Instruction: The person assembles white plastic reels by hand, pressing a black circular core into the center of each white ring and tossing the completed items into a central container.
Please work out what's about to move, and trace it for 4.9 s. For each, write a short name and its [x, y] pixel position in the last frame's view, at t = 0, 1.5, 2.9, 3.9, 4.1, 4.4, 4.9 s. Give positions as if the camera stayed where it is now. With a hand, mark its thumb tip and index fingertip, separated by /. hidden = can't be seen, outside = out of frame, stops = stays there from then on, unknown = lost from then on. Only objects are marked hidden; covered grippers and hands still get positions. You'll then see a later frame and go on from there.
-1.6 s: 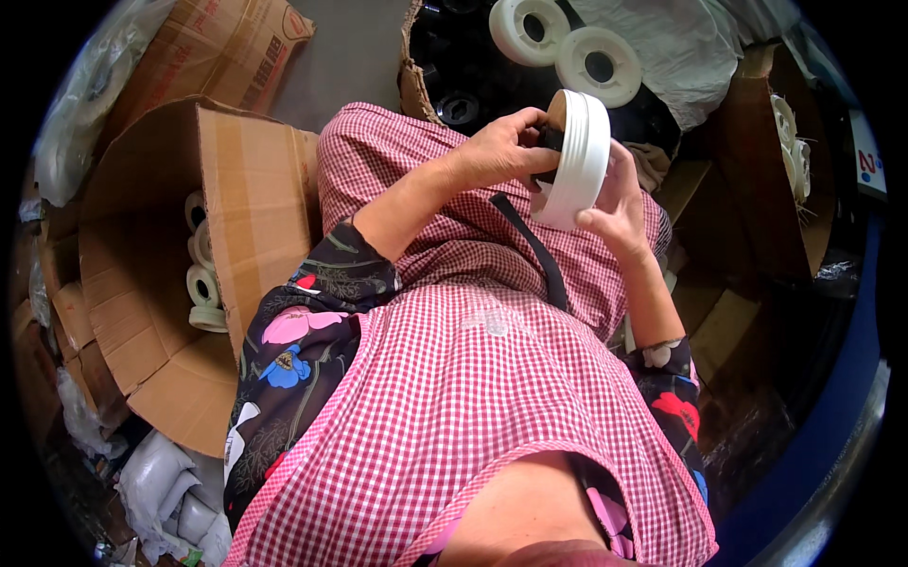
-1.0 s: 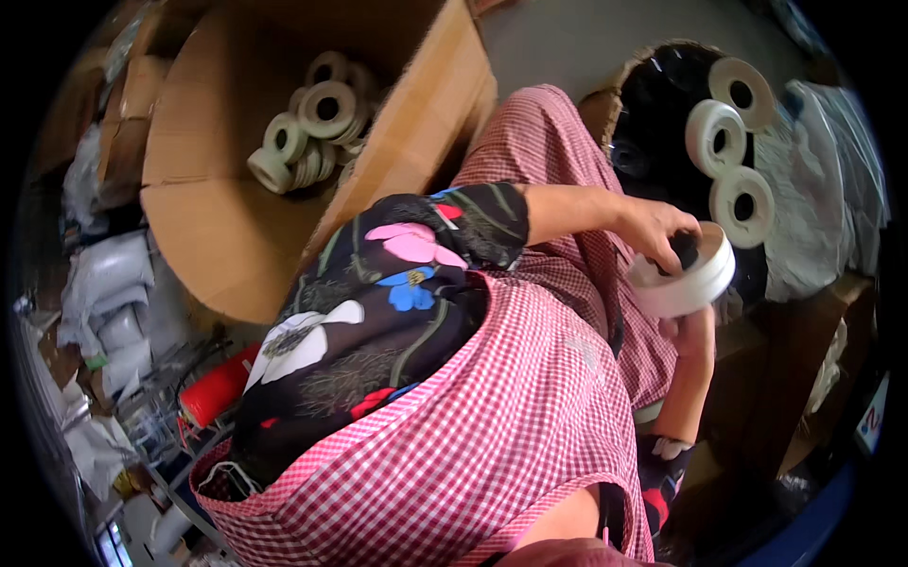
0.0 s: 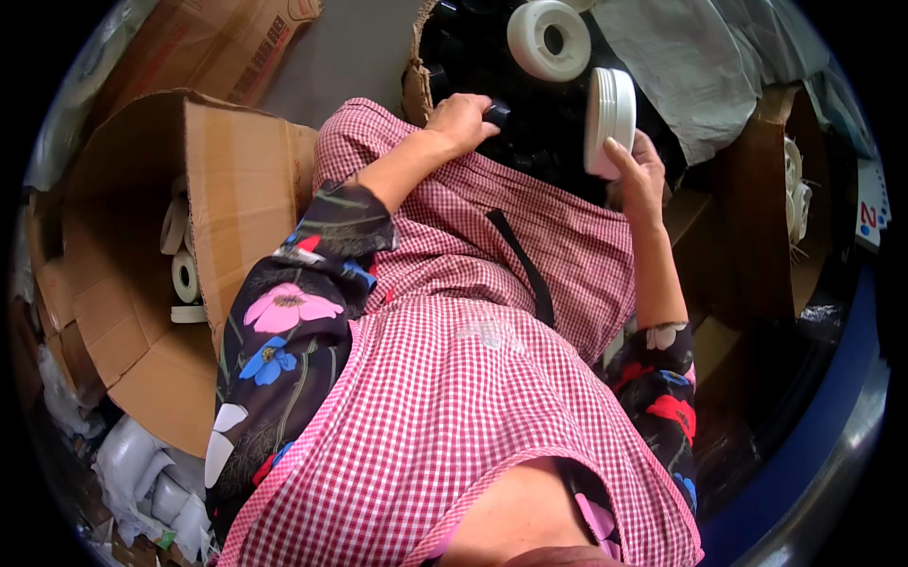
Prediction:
white plastic ring: [610, 123] [577, 179] [137, 229] hidden hidden hidden hidden
black circular core: [495, 113] [552, 161] hidden hidden hidden hidden hidden
white plastic ring: [549, 40] [549, 40] [557, 47] [561, 178] [567, 181] stops
left hand: [494, 126]/[488, 117] [569, 197]/[569, 137] outside/[248, 18] [540, 139]/[541, 133] [562, 171]/[545, 131] [576, 187]/[557, 147] [571, 184]/[555, 139]
right hand: [610, 140]/[609, 128] [587, 162]/[571, 179] [536, 85]/[553, 57] [607, 197]/[569, 166] [608, 205]/[573, 168] [582, 232]/[580, 172] [603, 161]/[569, 163]

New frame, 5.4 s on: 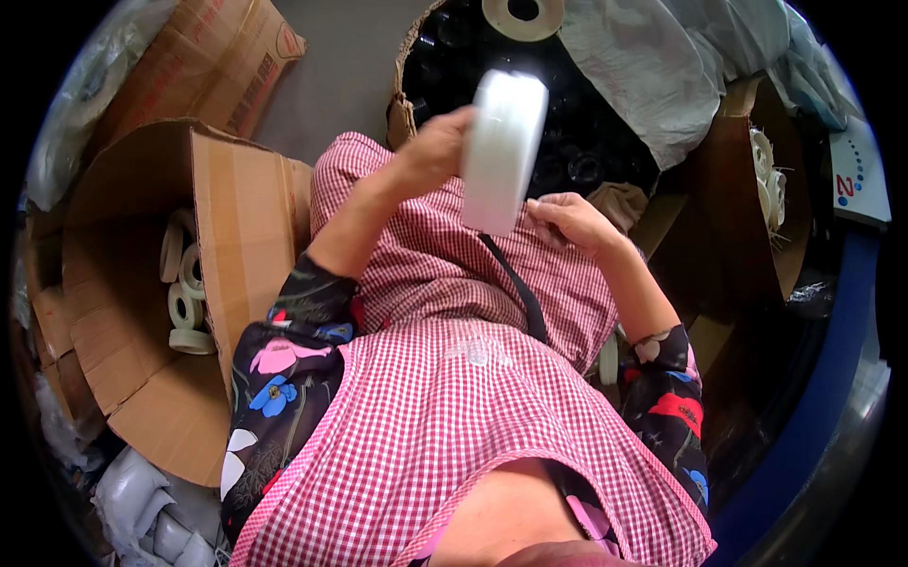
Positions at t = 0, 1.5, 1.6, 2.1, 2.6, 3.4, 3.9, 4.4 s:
white plastic ring: [524, 11] [638, 169] [639, 192] [596, 279] [607, 287] [608, 290] [584, 337] [646, 303]
black circular core: hidden [530, 109] [551, 145] [564, 252] [572, 258] [584, 267] hidden hidden
left hand: [495, 141]/[504, 125] [536, 125]/[534, 111] [557, 168]/[557, 155] [567, 279]/[575, 233] [581, 263]/[575, 249] [595, 291]/[594, 249] [588, 294]/[592, 285] [633, 282]/[625, 260]
right hand: [532, 201]/[532, 227] [677, 181]/[656, 149] [686, 201]/[652, 167] [595, 277]/[592, 241] [596, 303]/[607, 293] [611, 285]/[605, 259] [576, 364]/[579, 371] [637, 307]/[654, 288]

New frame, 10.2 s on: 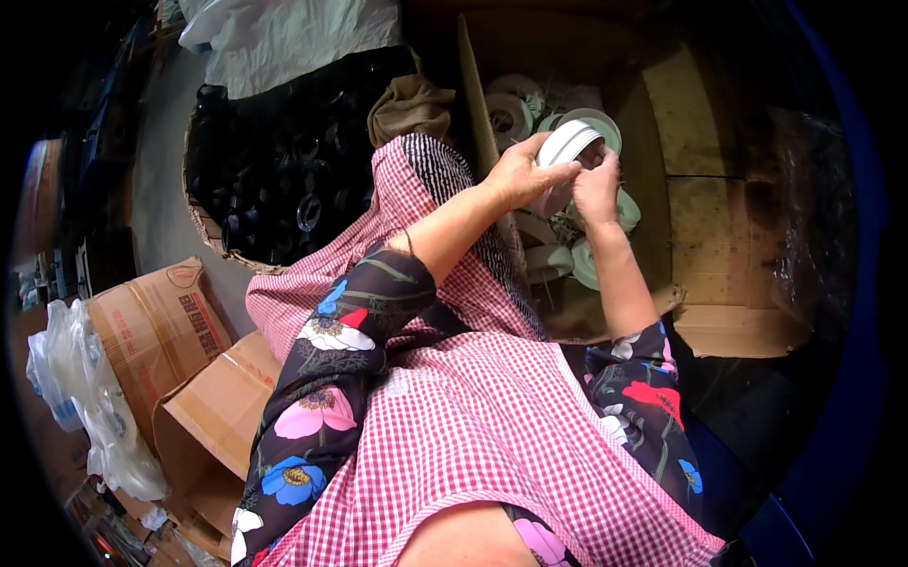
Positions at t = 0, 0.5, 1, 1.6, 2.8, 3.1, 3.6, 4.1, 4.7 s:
white plastic ring: [566, 163] [557, 155] [447, 171] [223, 184] stops
white plastic ring: hidden hidden hidden hidden [554, 179] [280, 68] [240, 146] stops
white plastic ring: [602, 262] [602, 262] [602, 262] [602, 262] [602, 262] [600, 262] [569, 197] [555, 188] [266, 87]
white plastic ring: hidden hidden hidden [610, 204] [610, 204] [610, 204] hidden hidden [639, 196]
left hand: [576, 168]/[560, 139] [562, 145]/[541, 124] [407, 93]/[433, 48] [521, 151]/[515, 111] [542, 225]/[573, 172] [457, 81]/[387, 29] [557, 179]/[535, 165] [545, 173]/[524, 156] [548, 132]/[535, 141]
right hand: [569, 159]/[594, 140] [558, 147]/[568, 137] [571, 238]/[576, 228] [552, 261]/[562, 235] [582, 237]/[591, 218] [589, 294]/[598, 270] [574, 251]/[569, 207] [566, 236]/[582, 180] [631, 195]/[639, 192]

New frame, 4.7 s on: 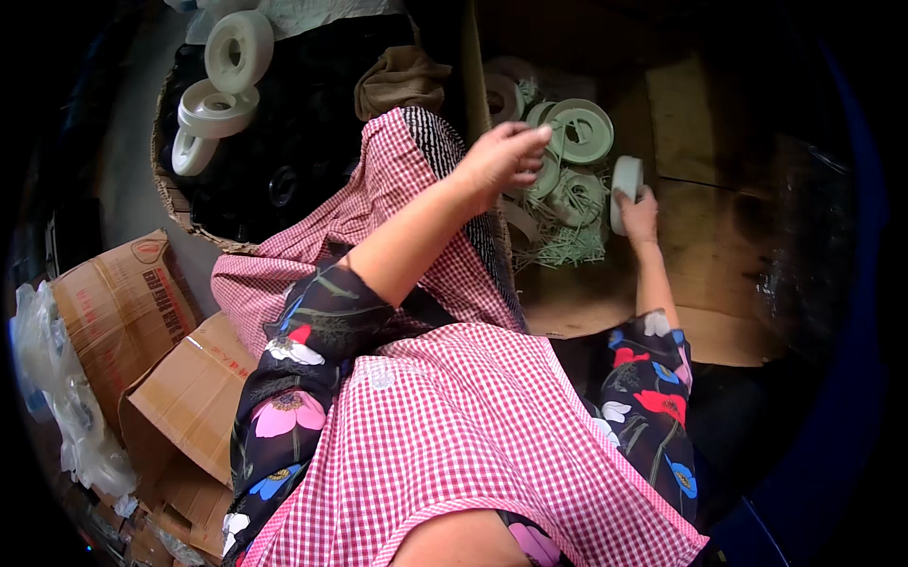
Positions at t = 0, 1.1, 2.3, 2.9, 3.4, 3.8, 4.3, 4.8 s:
white plastic ring: [626, 194] [542, 146] [204, 71] stops
white plastic ring: hidden hidden [570, 186] [583, 176] [573, 166] [566, 183] [552, 169] [578, 160]
left hand: [549, 122]/[529, 129] [532, 139]/[509, 130] [539, 171]/[526, 146] [567, 170]/[560, 154] [562, 168]/[557, 156] [567, 173]/[561, 175] [562, 162]/[557, 173] [576, 167]/[565, 167]
right hand: [618, 192]/[625, 190] [583, 189]/[591, 154] [622, 202]/[581, 168] [583, 222]/[576, 182] [554, 200]/[569, 169] [575, 172]/[587, 161] [573, 152]/[577, 150] [589, 163]/[595, 156]

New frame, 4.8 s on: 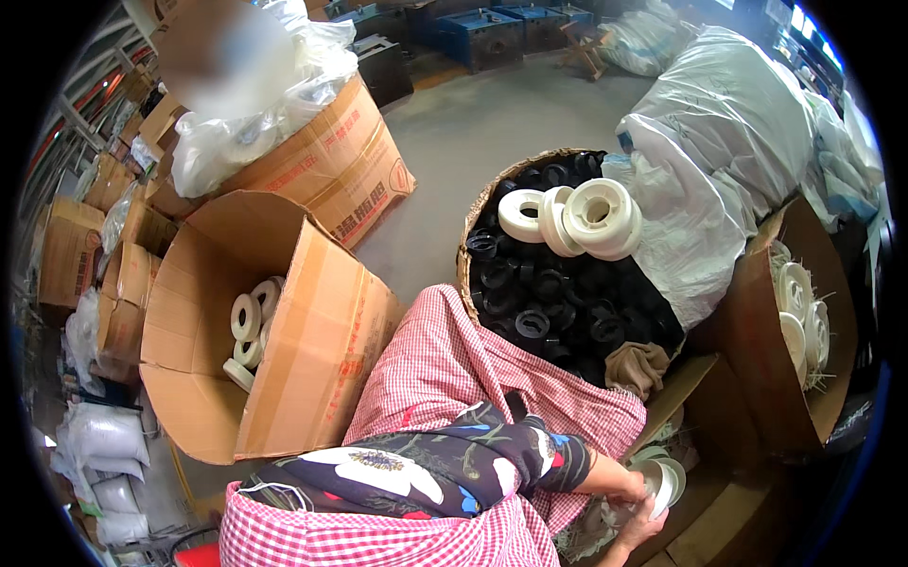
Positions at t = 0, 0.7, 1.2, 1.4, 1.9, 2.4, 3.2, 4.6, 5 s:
white plastic ring: [651, 489] [686, 499] [598, 321] stops
white plastic ring: hidden [619, 510] [607, 513] [593, 523] [618, 505] [645, 479] [643, 500] [626, 272] [626, 272]
white plastic ring: hidden [649, 475] [649, 475] [649, 475] [649, 475] hidden hidden [657, 496] [661, 494]
left hand: [652, 492]/[644, 487] [606, 501]/[597, 499] [621, 479]/[616, 476] [623, 490]/[618, 487] [621, 499]/[622, 489] [649, 460]/[650, 461] [635, 462]/[629, 462] [646, 485]/[644, 470] [646, 484]/[645, 464]
right hand: [654, 496]/[658, 495] [669, 502]/[684, 509] [604, 518]/[604, 522] [583, 536]/[584, 538] [592, 536]/[593, 528] [605, 506]/[642, 513] [609, 504]/[643, 501] [592, 507]/[635, 494] [601, 509]/[643, 495]

